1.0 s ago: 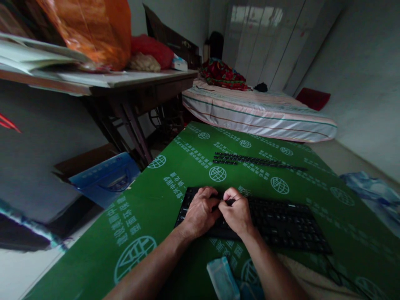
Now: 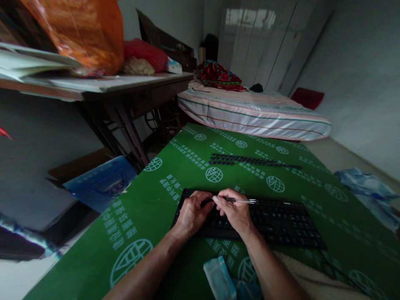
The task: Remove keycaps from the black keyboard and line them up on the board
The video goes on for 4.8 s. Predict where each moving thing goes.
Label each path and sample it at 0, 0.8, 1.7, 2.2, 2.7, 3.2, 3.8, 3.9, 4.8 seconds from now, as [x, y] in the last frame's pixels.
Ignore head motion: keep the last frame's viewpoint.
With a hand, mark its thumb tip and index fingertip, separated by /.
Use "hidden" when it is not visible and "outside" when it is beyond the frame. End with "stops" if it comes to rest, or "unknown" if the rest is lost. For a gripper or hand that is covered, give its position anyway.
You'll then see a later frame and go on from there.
wire keycap puller with black handle: [230, 200] [230, 200] [225, 204] [247, 169] [244, 166] [241, 163] stops
black keycap: hidden [214, 197] [212, 196] [240, 169] [236, 166] stops
left hand: [212, 202]/[214, 200] [210, 197]/[209, 196] [212, 201]/[211, 193] [211, 202]/[212, 197] stops
right hand: [216, 198]/[217, 201] [220, 196]/[216, 195] [217, 200]/[211, 194] [241, 173]/[239, 169] [238, 170]/[236, 166] [235, 167]/[234, 163] stops

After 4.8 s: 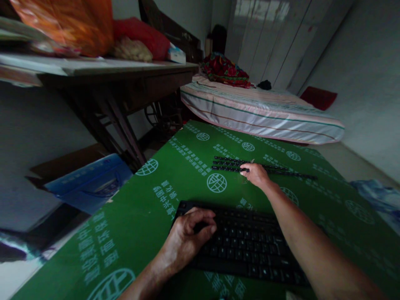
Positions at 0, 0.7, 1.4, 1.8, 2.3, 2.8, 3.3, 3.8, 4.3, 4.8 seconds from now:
wire keycap puller with black handle: [249, 169] [259, 183] [280, 209] [280, 212] [259, 220] [246, 228] [239, 226] [234, 224] [235, 219] [235, 208]
left hand: [214, 227]/[216, 219] [214, 225]/[217, 220] [214, 225]/[216, 216] [217, 226]/[218, 219] [215, 223]/[218, 218] [215, 223]/[218, 219] [215, 224]/[219, 219] [215, 225]/[219, 220] [219, 224]/[219, 219] [222, 221]/[219, 210]
right hand: [242, 173]/[240, 167] [259, 176]/[254, 171] [262, 202]/[263, 205] [264, 205]/[262, 211] [241, 217]/[245, 230] [228, 225]/[233, 236] [225, 226]/[229, 237] [222, 224]/[225, 233] [223, 219]/[225, 225] [226, 211]/[225, 212]

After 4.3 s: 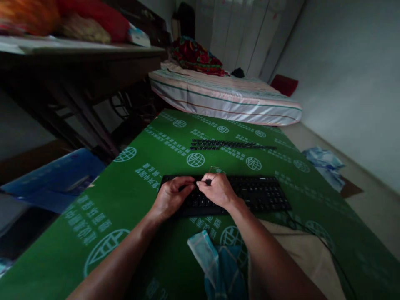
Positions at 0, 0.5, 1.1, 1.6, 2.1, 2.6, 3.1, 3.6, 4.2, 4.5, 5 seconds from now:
wire keycap puller with black handle: [208, 182] [208, 175] [208, 173] [210, 173] [210, 173] [209, 178] [209, 182] stops
left hand: [195, 186]/[196, 184] [198, 184]/[196, 180] [201, 183]/[199, 176] [203, 182]/[201, 175] [203, 183]/[199, 175] [200, 186]/[200, 178] [197, 184]/[195, 177] [169, 169]/[167, 167] stops
right hand: [198, 183]/[201, 188] [200, 178]/[200, 180] [202, 177]/[201, 175] [202, 177]/[202, 179] [202, 178]/[202, 179] [201, 181]/[200, 182] [199, 183]/[199, 187] [200, 185]/[201, 191] stops

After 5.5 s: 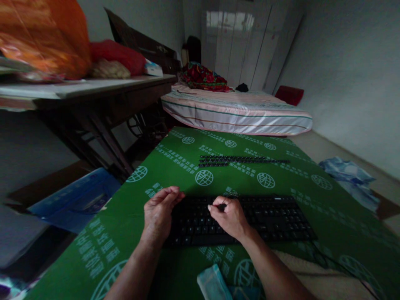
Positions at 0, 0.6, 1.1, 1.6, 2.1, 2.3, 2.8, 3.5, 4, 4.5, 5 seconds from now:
wire keycap puller with black handle: [221, 207] [222, 208] [223, 207] [223, 208] [224, 207] [224, 208] [226, 207] [228, 206] stops
left hand: [180, 192]/[177, 191] [181, 192]/[179, 192] [181, 192]/[180, 192] [182, 192]/[181, 192] [186, 194]/[186, 194] [185, 194]/[185, 195] [210, 218]/[215, 207] [217, 220]/[219, 213] stops
right hand: [210, 207]/[213, 215] [210, 207]/[214, 215] [211, 208]/[214, 216] [211, 208]/[214, 216] [211, 208]/[215, 216] [212, 209]/[217, 216] [212, 209]/[218, 217] [215, 208]/[219, 218] stops

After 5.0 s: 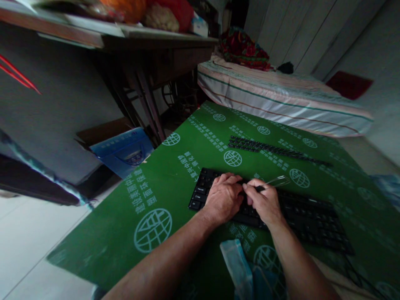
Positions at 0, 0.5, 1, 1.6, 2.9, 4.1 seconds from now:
wire keycap puller with black handle: [259, 188] [266, 187] [265, 187] [263, 186] [258, 191] [247, 192]
black keycap: hidden hidden hidden hidden [242, 185] [235, 180]
left hand: [241, 196]/[245, 191] [242, 196]/[247, 193] [242, 194]/[245, 190] [239, 193]/[244, 188] [238, 186]/[238, 183] [235, 184]/[234, 183]
right hand: [245, 185]/[249, 197] [248, 183]/[250, 194] [250, 182]/[250, 191] [248, 182]/[247, 188] [248, 186]/[244, 181] [239, 187]/[232, 181]

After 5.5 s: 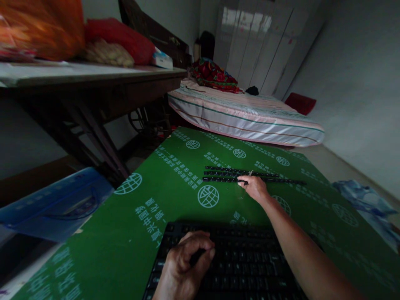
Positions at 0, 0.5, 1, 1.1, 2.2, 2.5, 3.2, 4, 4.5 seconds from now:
wire keycap puller with black handle: [247, 181] [247, 181] [247, 181] [247, 181] [283, 226] [287, 269] [280, 280] [281, 276] [256, 250]
right hand: [240, 184]/[237, 179] [240, 184]/[238, 178] [240, 183]/[238, 178] [240, 183]/[238, 178] [266, 219]/[257, 206] [270, 259]/[253, 237] [258, 270]/[258, 267] [255, 264]/[252, 267] [235, 247]/[242, 260]

